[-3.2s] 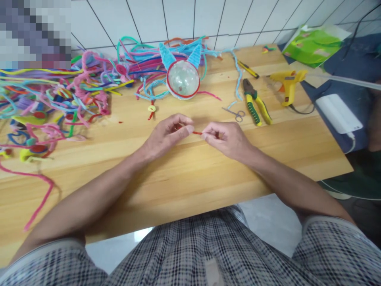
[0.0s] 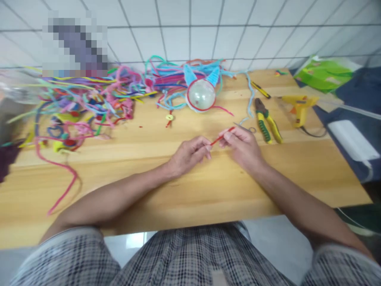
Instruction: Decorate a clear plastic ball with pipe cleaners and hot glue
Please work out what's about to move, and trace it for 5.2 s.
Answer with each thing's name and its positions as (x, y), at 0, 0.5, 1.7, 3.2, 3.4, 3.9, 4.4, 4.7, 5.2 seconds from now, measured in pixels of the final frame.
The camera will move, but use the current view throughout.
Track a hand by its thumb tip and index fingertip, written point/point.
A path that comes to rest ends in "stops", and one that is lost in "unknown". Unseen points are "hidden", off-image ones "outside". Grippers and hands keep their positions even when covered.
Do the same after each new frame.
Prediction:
short red pipe cleaner: (221, 137) (224, 138) hidden (203, 132) (201, 132) (199, 123) (200, 125) (200, 129) (199, 122)
left hand: (215, 147)/(210, 151) (216, 150)/(213, 156) (214, 129)/(197, 131) (195, 134)/(197, 136) (193, 134)/(196, 136) (200, 119)/(194, 124) (194, 126)/(196, 128) (192, 130)/(195, 133) (200, 118)/(194, 124)
right hand: (223, 132)/(219, 136) (224, 134)/(225, 137) (204, 119)/(201, 122) (206, 126)/(203, 133) (205, 127)/(203, 134) (206, 126)/(202, 130) (204, 123)/(203, 128) stops

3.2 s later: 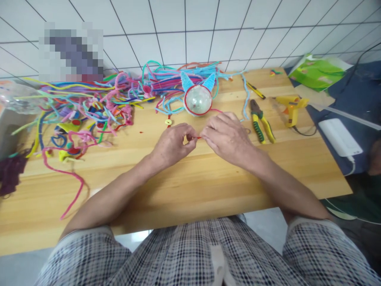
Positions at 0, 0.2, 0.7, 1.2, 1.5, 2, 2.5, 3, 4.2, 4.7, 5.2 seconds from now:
short red pipe cleaner: (201, 137) (199, 137) (197, 130) (198, 131) (198, 134) (197, 129) (200, 126) (199, 128) stops
left hand: (194, 139)/(196, 142) (191, 139)/(194, 141) (197, 128)/(192, 131) (192, 132)/(194, 134) (191, 135)/(193, 138) (198, 126)/(192, 131) (194, 128)/(197, 126) (195, 130)/(200, 132) (195, 132)/(200, 132) stops
right hand: (203, 133)/(201, 138) (203, 133)/(201, 139) (203, 132)/(200, 136) (202, 129)/(201, 133) (202, 129)/(200, 135) (200, 131)/(200, 134) (205, 129)/(202, 130) (203, 132)/(200, 133) stops

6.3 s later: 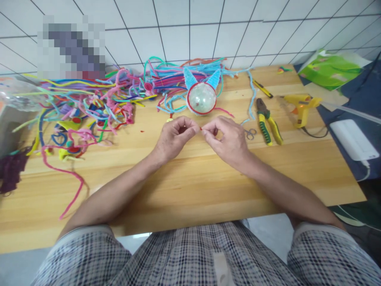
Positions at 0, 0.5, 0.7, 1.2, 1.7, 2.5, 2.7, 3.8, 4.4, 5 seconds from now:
short red pipe cleaner: (201, 129) (201, 129) (201, 134) (202, 137) (205, 142) (204, 142) (205, 145) (208, 142) (201, 141) (206, 145)
left hand: (204, 128)/(195, 132) (205, 130)/(197, 133) (203, 133)/(196, 136) (202, 123)/(196, 131) (199, 138)/(199, 140) (202, 122)/(197, 128) (202, 129)/(196, 129) (204, 126)/(196, 129) (204, 126)/(195, 132) (204, 131)/(196, 133)
right hand: (204, 130)/(204, 135) (205, 132)/(206, 136) (206, 134)/(206, 139) (197, 132)/(203, 137) (204, 141)/(204, 144) (195, 136)/(206, 140) (197, 141)/(204, 142) (194, 135)/(205, 140) (193, 133)/(204, 138) (194, 136)/(204, 139)

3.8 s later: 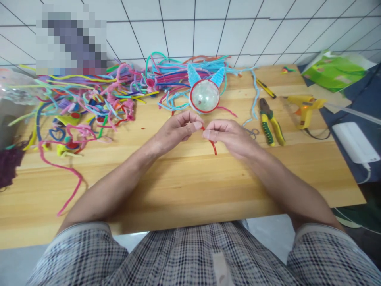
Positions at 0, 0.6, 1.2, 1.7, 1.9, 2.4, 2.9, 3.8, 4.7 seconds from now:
short red pipe cleaner: (211, 141) (205, 140) (210, 143) (205, 141) (208, 142) (202, 139) (209, 142) stops
right hand: (197, 133)/(208, 139) (196, 131)/(207, 136) (197, 134)/(207, 137) (195, 132)/(204, 136) (198, 135)/(206, 136) (196, 131)/(205, 136) (198, 133)/(206, 136) (199, 129)/(209, 135) (204, 129)/(205, 129)

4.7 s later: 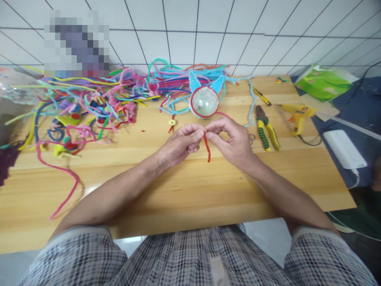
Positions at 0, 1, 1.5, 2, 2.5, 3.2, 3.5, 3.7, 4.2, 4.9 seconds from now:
short red pipe cleaner: (207, 146) (211, 150) (211, 152) (210, 157) (206, 146) (214, 144) (216, 145) (211, 143) stops
left hand: (209, 131)/(202, 135) (208, 135)/(204, 137) (209, 138)/(204, 138) (208, 141)/(203, 142) (205, 132)/(200, 134) (208, 131)/(204, 133) (212, 133)/(204, 134) (209, 130)/(201, 132) (209, 128)/(202, 131) (206, 123)/(200, 131)
right hand: (204, 133)/(205, 133) (206, 136)/(207, 138) (206, 138)/(206, 141) (207, 142)/(208, 144) (210, 127)/(212, 122) (201, 133)/(208, 139) (202, 132)/(209, 140) (200, 134)/(207, 140) (202, 134)/(209, 138) (201, 133)/(206, 137)

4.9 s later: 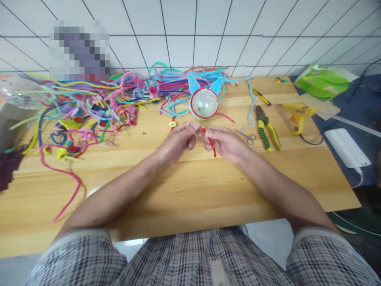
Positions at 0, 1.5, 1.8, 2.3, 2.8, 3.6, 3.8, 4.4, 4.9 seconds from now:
short red pipe cleaner: (212, 142) (209, 143) (211, 144) (209, 143) (201, 146) (201, 145) (205, 144) (204, 145) (212, 145)
left hand: (206, 124)/(200, 132) (208, 128)/(201, 134) (211, 131)/(201, 134) (209, 125)/(202, 132) (210, 129)/(198, 138) (210, 130)/(200, 139) (209, 127)/(201, 137) (211, 130)/(200, 138) (213, 133)/(203, 135)

